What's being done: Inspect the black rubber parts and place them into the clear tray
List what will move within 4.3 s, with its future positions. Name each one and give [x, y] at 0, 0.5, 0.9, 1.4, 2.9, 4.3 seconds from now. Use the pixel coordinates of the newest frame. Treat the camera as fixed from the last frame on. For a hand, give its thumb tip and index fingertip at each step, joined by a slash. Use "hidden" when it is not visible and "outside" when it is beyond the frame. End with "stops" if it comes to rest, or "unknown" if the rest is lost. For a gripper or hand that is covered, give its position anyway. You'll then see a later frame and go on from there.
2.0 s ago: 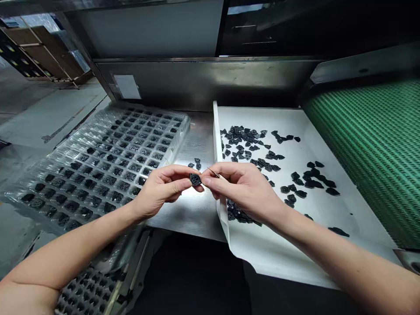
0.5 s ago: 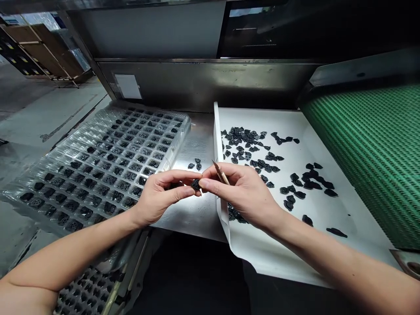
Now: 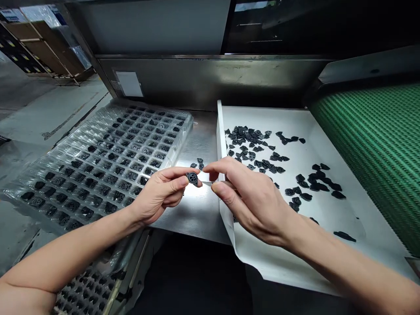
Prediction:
slim metal trimming knife: [211, 184] [209, 186] [209, 186] [209, 187] [218, 193] [226, 181]
left hand: [191, 177]/[198, 172] [192, 179]/[195, 177] [191, 181]/[195, 179] [190, 180]/[195, 177] [53, 163]/[50, 160] [225, 151]/[230, 151]
right hand: [215, 181]/[205, 173] [207, 190]/[198, 173] [208, 190]/[196, 176] [207, 191]/[198, 176] [210, 199]/[197, 177] [225, 177]/[210, 172]

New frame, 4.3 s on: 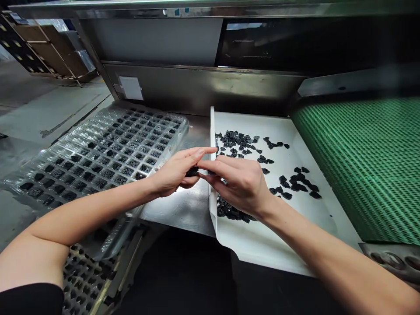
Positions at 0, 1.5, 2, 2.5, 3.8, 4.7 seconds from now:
slim metal trimming knife: [211, 174] [207, 184] [206, 179] [204, 181] [193, 181] [193, 179]
black rubber part: [192, 172] [188, 182] [189, 185] [189, 190] [181, 178] [180, 177]
left hand: [210, 148]/[217, 149] [186, 180]/[192, 182] [189, 183]/[190, 185] [189, 188]/[195, 186] [181, 178]/[184, 174] [179, 177]/[184, 173]
right hand: [211, 170]/[198, 166] [196, 186]/[191, 179] [193, 181]/[193, 182] [192, 182]/[190, 185] [195, 182]/[186, 170] [196, 182]/[186, 169]

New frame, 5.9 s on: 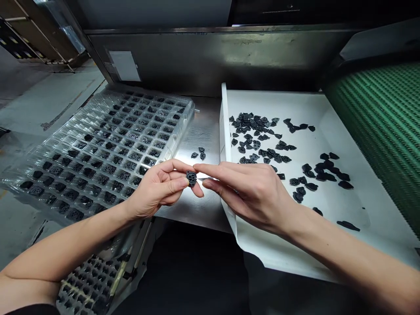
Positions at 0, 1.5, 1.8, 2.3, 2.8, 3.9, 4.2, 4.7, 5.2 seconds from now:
slim metal trimming knife: [207, 179] [204, 182] [204, 182] [204, 180] [208, 174] [201, 181] [203, 178] [226, 156] [219, 179]
left hand: [190, 178]/[196, 173] [192, 180]/[194, 174] [192, 181]/[195, 174] [191, 182]/[195, 175] [192, 180]/[197, 174] [190, 182]/[197, 173] [193, 184]/[199, 175] [188, 172]/[194, 166] [70, 136]/[68, 131]
right hand: [211, 180]/[197, 168] [207, 184]/[195, 168] [208, 184]/[195, 170] [209, 182]/[198, 172] [212, 170]/[217, 185] [207, 178]/[206, 190] [206, 177]/[210, 191] [217, 168]/[220, 163] [213, 186]/[202, 177]

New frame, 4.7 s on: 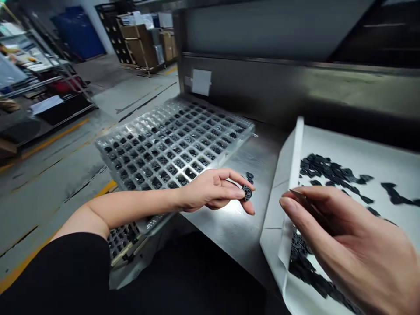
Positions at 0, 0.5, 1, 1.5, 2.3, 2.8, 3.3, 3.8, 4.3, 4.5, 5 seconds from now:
slim metal trimming knife: [299, 195] [279, 215] [293, 218] [312, 222] [336, 195] [313, 197] [293, 199] [275, 201] [271, 208] [270, 209] [264, 207]
black rubber part: hidden hidden hidden hidden [289, 190] [259, 212] [248, 194] [248, 191] [250, 194] stops
left hand: [249, 193]/[250, 189] [147, 124]/[148, 120] [133, 118]/[131, 121] [261, 135]/[274, 152] [326, 175]/[311, 192] [262, 211]/[264, 211] [247, 192]/[253, 191] [247, 188]/[254, 185] [248, 193]/[251, 189] [249, 195]/[250, 190] [247, 197]/[248, 191]
right hand: [283, 203]/[284, 199] [268, 219]/[255, 203] [269, 220]/[253, 202] [279, 217]/[273, 197] [303, 193]/[306, 199] [278, 204]/[267, 190] [284, 204]/[265, 184] [276, 206]/[266, 185] [268, 209]/[259, 186] [268, 211]/[259, 186] [268, 211]/[255, 188]

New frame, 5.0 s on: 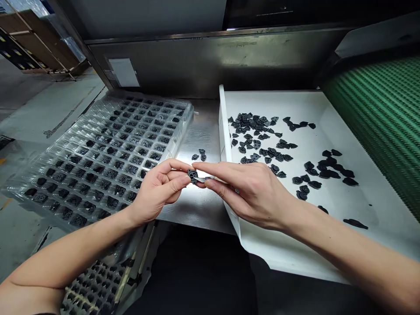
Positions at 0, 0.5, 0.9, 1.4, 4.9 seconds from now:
slim metal trimming knife: [206, 179] [205, 182] [205, 181] [209, 170] hidden
left hand: [190, 178]/[192, 171] [190, 179]/[190, 173] [188, 176]/[189, 172] [187, 175]/[190, 173] [119, 133]/[135, 136]
right hand: [209, 182]/[195, 166] [210, 183]/[194, 168] [209, 183]/[195, 167] [215, 173]/[202, 160] [327, 220]/[320, 232]

